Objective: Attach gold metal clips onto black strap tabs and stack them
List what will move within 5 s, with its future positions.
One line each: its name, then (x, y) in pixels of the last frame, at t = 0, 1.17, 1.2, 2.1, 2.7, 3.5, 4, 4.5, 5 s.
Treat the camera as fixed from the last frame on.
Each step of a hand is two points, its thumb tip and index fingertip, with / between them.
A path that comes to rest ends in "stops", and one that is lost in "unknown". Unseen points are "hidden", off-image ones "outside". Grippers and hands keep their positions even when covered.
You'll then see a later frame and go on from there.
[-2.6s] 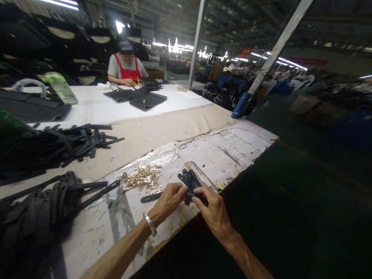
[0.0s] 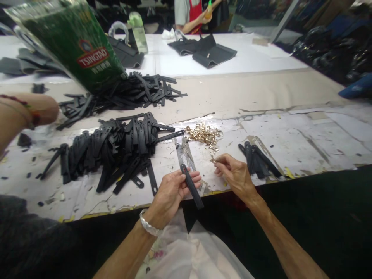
black strap tab: (192, 186) (193, 196) (193, 197) (197, 193) (177, 213) (197, 205) (200, 200) stops
gold metal clip: (213, 161) (206, 182) (205, 183) (210, 176) (209, 187) (204, 197) (203, 195) (200, 193) hidden
left hand: (188, 175)/(191, 170) (201, 180)/(201, 181) (201, 180)/(201, 181) (201, 191)/(205, 186) (184, 225)/(199, 227) (197, 208)/(203, 204) (197, 201)/(201, 197) (197, 198)/(201, 197) (200, 199)/(202, 199)
right hand: (216, 163)/(215, 164) (210, 182)/(208, 184) (210, 182)/(208, 185) (216, 174)/(217, 179) (215, 185)/(215, 190) (209, 193)/(206, 198) (207, 193)/(206, 203) stops

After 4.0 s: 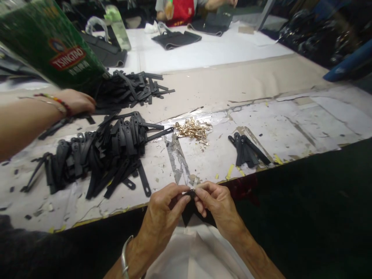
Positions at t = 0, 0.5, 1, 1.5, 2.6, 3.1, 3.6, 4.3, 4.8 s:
black strap tab: (187, 195) (184, 194) (186, 193) (189, 194) (184, 217) (185, 209) (189, 195) (203, 192) (201, 199)
left hand: (187, 196)/(190, 192) (187, 194)/(191, 192) (190, 194)/(192, 194) (195, 192)/(192, 196) (196, 211)/(197, 214) (196, 206)/(195, 210) (194, 194)/(193, 205) (206, 190)/(205, 203) (207, 189)/(206, 192)
right hand: (195, 187)/(195, 197) (193, 187)/(193, 196) (194, 188)/(194, 196) (196, 190)/(196, 197) (197, 189)/(197, 197) (196, 189)/(198, 198) (201, 182)/(200, 194) (211, 179)/(209, 192) (205, 184)/(204, 189)

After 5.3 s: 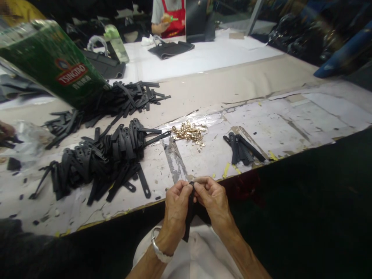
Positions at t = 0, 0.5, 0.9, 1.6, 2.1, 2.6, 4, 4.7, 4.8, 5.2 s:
black strap tab: (189, 209) (192, 193) (195, 193) hidden hidden hidden hidden hidden hidden hidden
black strap tab: (144, 182) (144, 182) (144, 182) (144, 182) (144, 184) (143, 186) (162, 184) (163, 186) (165, 185) (166, 185)
gold metal clip: hidden hidden hidden hidden hidden (190, 167) (187, 168) (181, 173) stops
left hand: (193, 184)/(192, 192) (193, 174)/(194, 178) (197, 167)/(196, 173) (139, 183)/(138, 179) (136, 185)/(148, 179) (137, 186)/(146, 185) (160, 172)/(168, 173) (166, 178)/(169, 175) (167, 178)/(172, 175) (166, 174)/(174, 175)
right hand: (194, 183)/(194, 184) (190, 187)/(192, 199) (196, 195)/(197, 202) (227, 144)/(227, 146) (187, 135)/(184, 138) (194, 167)/(190, 166) (195, 168)/(190, 168) (187, 170)/(185, 174) (187, 170)/(186, 172) (186, 169)/(187, 170)

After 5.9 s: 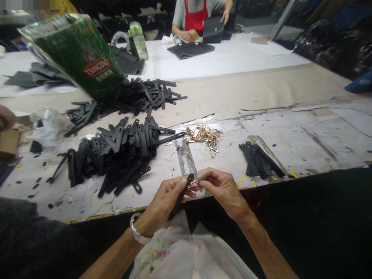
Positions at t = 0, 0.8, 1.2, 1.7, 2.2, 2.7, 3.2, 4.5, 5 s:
black strap tab: (182, 195) (180, 190) (185, 181) (198, 178) (199, 181) (194, 182) (194, 182) hidden hidden
left hand: (190, 178)/(199, 183) (192, 176)/(196, 177) (201, 181)/(202, 178) (204, 184)/(206, 174) (202, 183)/(207, 174) (194, 184)/(201, 175) (203, 184)/(202, 185) unknown
right hand: (198, 182)/(197, 182) (202, 186)/(201, 191) (203, 177)/(200, 178) (205, 178)/(204, 182) (205, 179)/(204, 181) (204, 177)/(201, 180) (204, 179)/(201, 183) unknown

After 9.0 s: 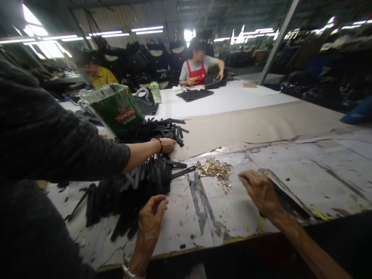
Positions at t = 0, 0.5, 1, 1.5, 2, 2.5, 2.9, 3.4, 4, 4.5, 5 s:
black strap tab: (183, 172) (181, 170) (204, 218) (224, 245) (212, 240) (206, 249) (204, 246) (204, 241) (202, 242) (207, 237) (213, 226)
gold metal clip: hidden hidden hidden hidden hidden hidden hidden (218, 170) (223, 186) (216, 221) (218, 222)
left hand: (167, 199)/(165, 198) (170, 205)/(171, 206) (187, 207)/(191, 202) (221, 253)/(221, 230) (222, 246)/(227, 242) (206, 234)/(214, 230) (201, 226)/(210, 228) (206, 230)/(208, 223) (198, 220)/(206, 221) (211, 226)/(210, 219) (213, 226)/(212, 221)
right hand: (242, 178)/(239, 180) (191, 167)/(190, 168) (220, 206)/(216, 211) (238, 220)/(235, 216) (213, 218)/(218, 228) (219, 180)/(218, 175) (220, 175)/(219, 172) (222, 174)/(218, 175) (225, 185)/(225, 184) (218, 222)/(219, 222) (219, 223)/(217, 220)

